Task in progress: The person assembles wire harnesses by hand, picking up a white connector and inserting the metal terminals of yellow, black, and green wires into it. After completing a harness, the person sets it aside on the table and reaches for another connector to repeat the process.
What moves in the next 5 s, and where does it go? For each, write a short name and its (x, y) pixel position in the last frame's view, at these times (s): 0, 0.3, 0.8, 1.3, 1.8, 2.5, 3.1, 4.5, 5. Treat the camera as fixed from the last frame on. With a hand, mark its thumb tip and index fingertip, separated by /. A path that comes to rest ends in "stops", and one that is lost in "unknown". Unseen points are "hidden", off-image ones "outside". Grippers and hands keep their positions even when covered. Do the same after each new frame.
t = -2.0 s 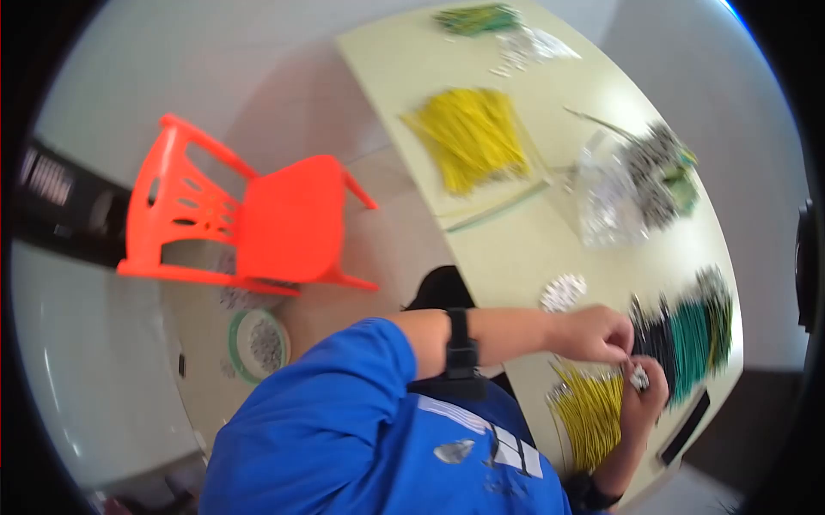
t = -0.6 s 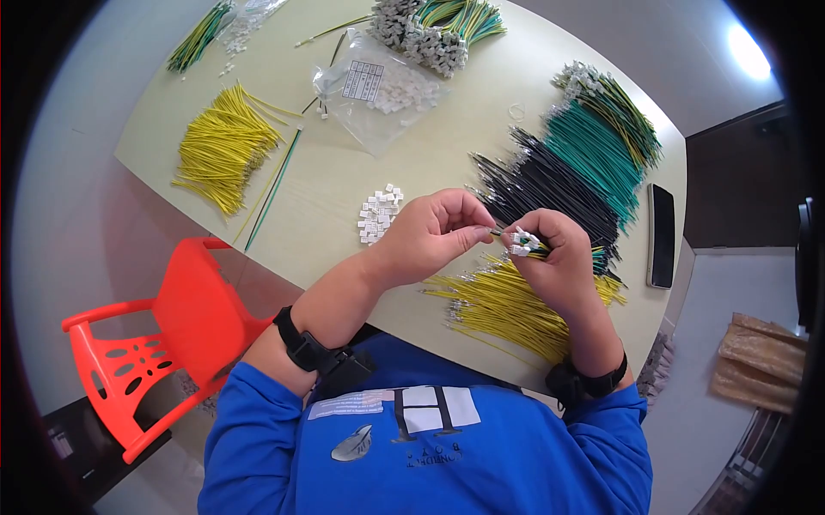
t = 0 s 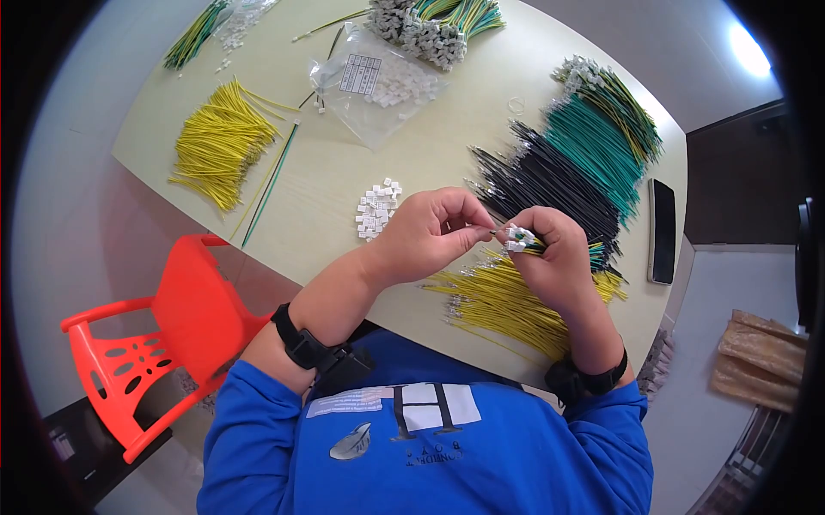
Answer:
bundle of wire harnesses with white connectors: (525, 241) (524, 245) (524, 242) (530, 237) (527, 242) (523, 251) (536, 244) (569, 240) (534, 246)
left hand: (479, 238)/(485, 228) (480, 239)/(486, 229) (481, 240)/(486, 231) (487, 235)/(486, 227) (488, 240)/(484, 236) (485, 241)/(483, 234) (485, 232)/(483, 224) (407, 197)/(399, 192) (464, 208)/(467, 197)
right hand: (509, 242)/(509, 234) (509, 245)/(508, 236) (507, 242)/(515, 237) (507, 237)/(513, 233) (508, 239)/(514, 237) (508, 245)/(508, 241) (534, 245)/(526, 232) (543, 235)/(549, 232) (517, 241)/(520, 236)

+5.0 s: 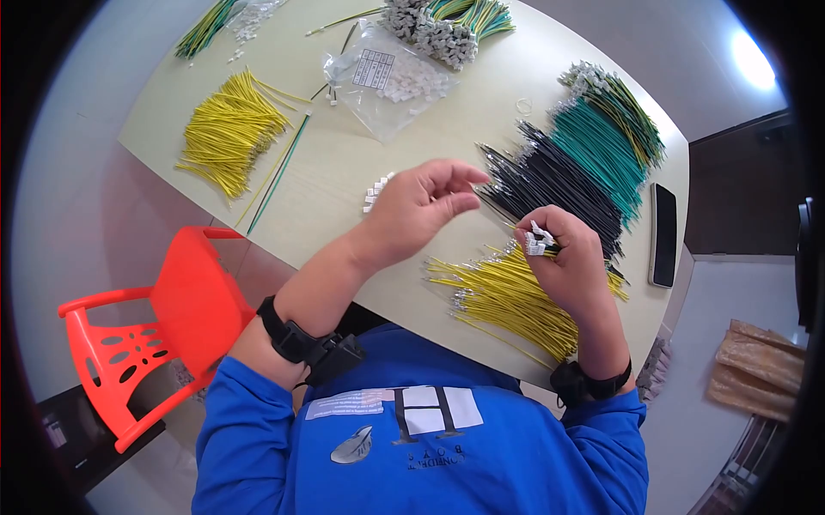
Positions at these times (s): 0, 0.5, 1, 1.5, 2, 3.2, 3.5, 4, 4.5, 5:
bundle of wire harnesses with white connectors: (540, 241) (538, 244) (534, 246) (530, 246) (529, 245) (529, 245) (527, 244) (518, 252) (538, 236) (550, 189)
left hand: (472, 202)/(476, 191) (487, 221)/(497, 210) (490, 224)/(498, 215) (488, 227)/(494, 221) (488, 230)/(493, 222) (493, 234)/(496, 226) (487, 233)/(487, 228) (488, 237)/(484, 233) (492, 234)/(488, 229) (489, 235)/(490, 228)
right hand: (523, 236)/(526, 231) (520, 247)/(521, 230) (513, 240)/(520, 236) (510, 238)/(521, 237) (508, 236)/(522, 238) (510, 241)/(518, 237) (511, 243)/(517, 237) (515, 251)/(510, 241) (525, 236)/(525, 222) (540, 194)/(550, 183)

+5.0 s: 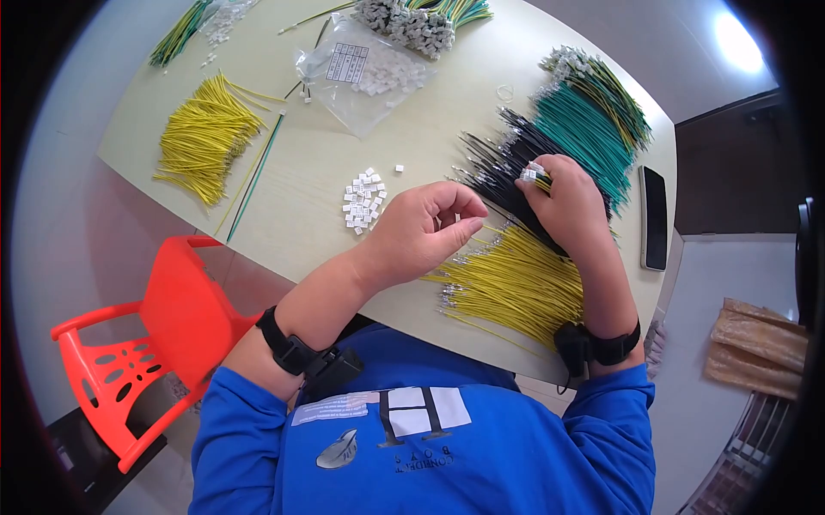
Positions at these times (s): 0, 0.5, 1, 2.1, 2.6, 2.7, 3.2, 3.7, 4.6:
bundle of wire harnesses with white connectors: (536, 176) (557, 212) (564, 233) (532, 238) (530, 242) (528, 241) (528, 241) (517, 247) (515, 243)
black wire: hidden (519, 191) (507, 217) (492, 218) (493, 222) (493, 222) (492, 222) (489, 225) (485, 226)
right hand: (526, 182)/(536, 170) (537, 199)/(532, 188) (534, 228)/(531, 217) (507, 231)/(507, 223) (506, 232)/(509, 229) (504, 232)/(509, 227) (505, 232)/(508, 229) (497, 236)/(501, 232) (496, 234)/(499, 230)

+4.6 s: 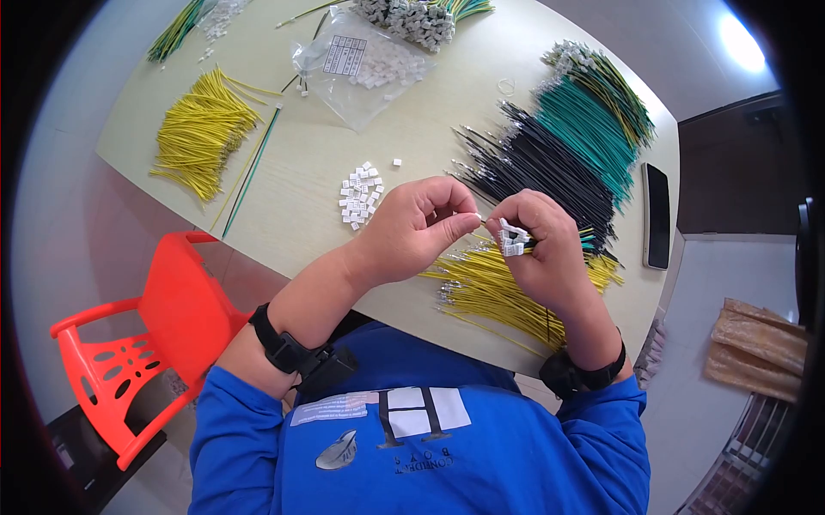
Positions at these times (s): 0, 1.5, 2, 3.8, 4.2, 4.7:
bundle of wire harnesses with white connectors: (516, 239) (589, 143) (576, 123) (526, 233) (519, 237) (514, 235)
black wire: (485, 221) (500, 221) (503, 219) (487, 215) (483, 219) hidden
right hand: (496, 230)/(499, 226) (565, 156)/(571, 146) (564, 126)/(573, 115) (498, 221)/(509, 220) (492, 224)/(505, 223) (490, 226)/(501, 224)

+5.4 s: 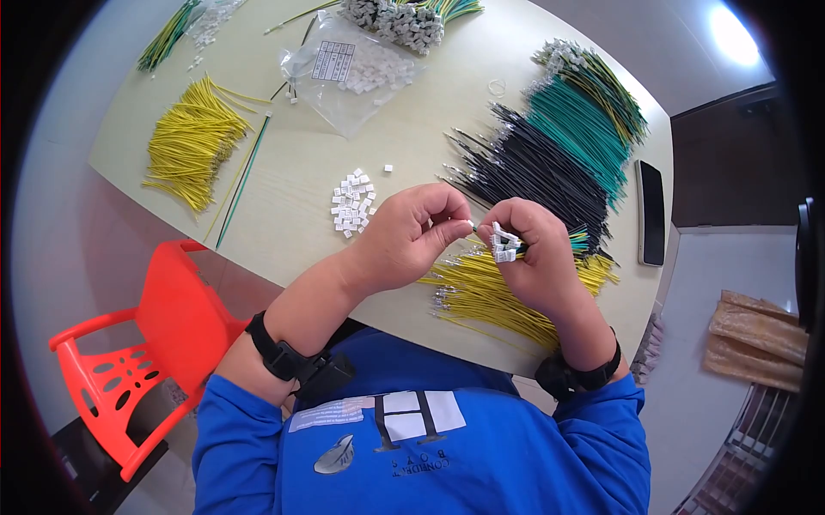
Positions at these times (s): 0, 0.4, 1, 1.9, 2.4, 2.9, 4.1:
bundle of wire harnesses with white connectors: (508, 243) (507, 240) (537, 225) (517, 218) (521, 229) (513, 233) (511, 240)
small white connector: (472, 225) (472, 225) (505, 199) (498, 192) (498, 201) (488, 204) (486, 211)
small white connector: (388, 167) (388, 167) hidden hidden (458, 194) (463, 207) (464, 217)
left hand: (465, 230)/(462, 225) (468, 231)/(465, 227) (446, 201)/(445, 198) (399, 170)/(392, 161) (451, 194)/(466, 181) (457, 207)/(463, 202) (458, 219)/(468, 209)
right hand: (488, 235)/(493, 232) (486, 234)/(490, 227) (526, 227)/(516, 213) (500, 219)/(499, 202) (495, 221)/(499, 210) (485, 221)/(497, 219) (483, 227)/(494, 225)

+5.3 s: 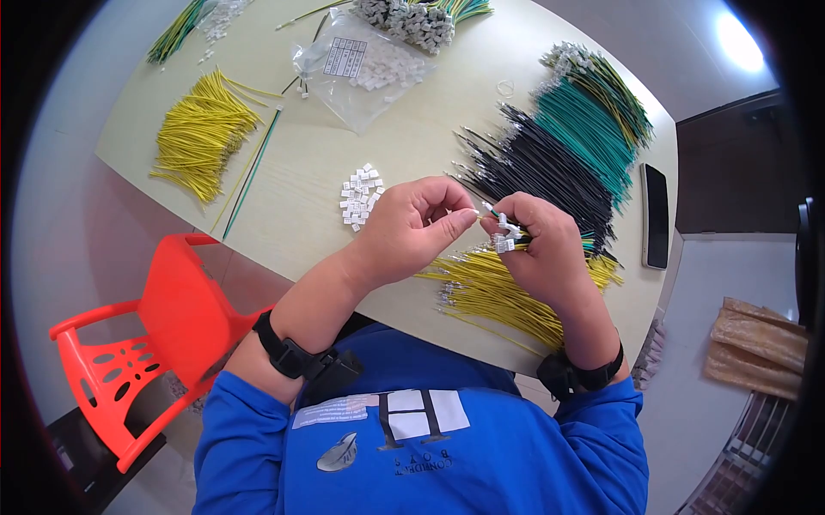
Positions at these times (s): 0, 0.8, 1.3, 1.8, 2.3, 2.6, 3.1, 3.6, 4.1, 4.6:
bundle of wire harnesses with white connectors: (508, 236) (504, 239) (504, 233) (546, 181) (494, 133) (512, 131) (539, 219) (528, 224) (528, 226) (518, 232)
small white connector: (487, 206) (482, 210) (487, 204) (533, 162) (526, 174) (520, 182) (511, 197) (503, 201) (504, 201) (492, 209)
yellow wire: (481, 218) (479, 218) (481, 215) (491, 225) (494, 232) (501, 228) (487, 213) (484, 211) (484, 211) (480, 217)
black wire: hidden hidden hidden hidden hidden (491, 120) (489, 201) (488, 208) (490, 210) (483, 215)
right hand: (489, 228)/(497, 219) (496, 237)/(491, 223) (500, 235)/(494, 218) (539, 180)/(540, 173) (486, 142)/(496, 126) (501, 138)/(510, 123) (504, 212)/(510, 204) (497, 217)/(507, 212) (497, 218)/(509, 214) (489, 224)/(500, 218)

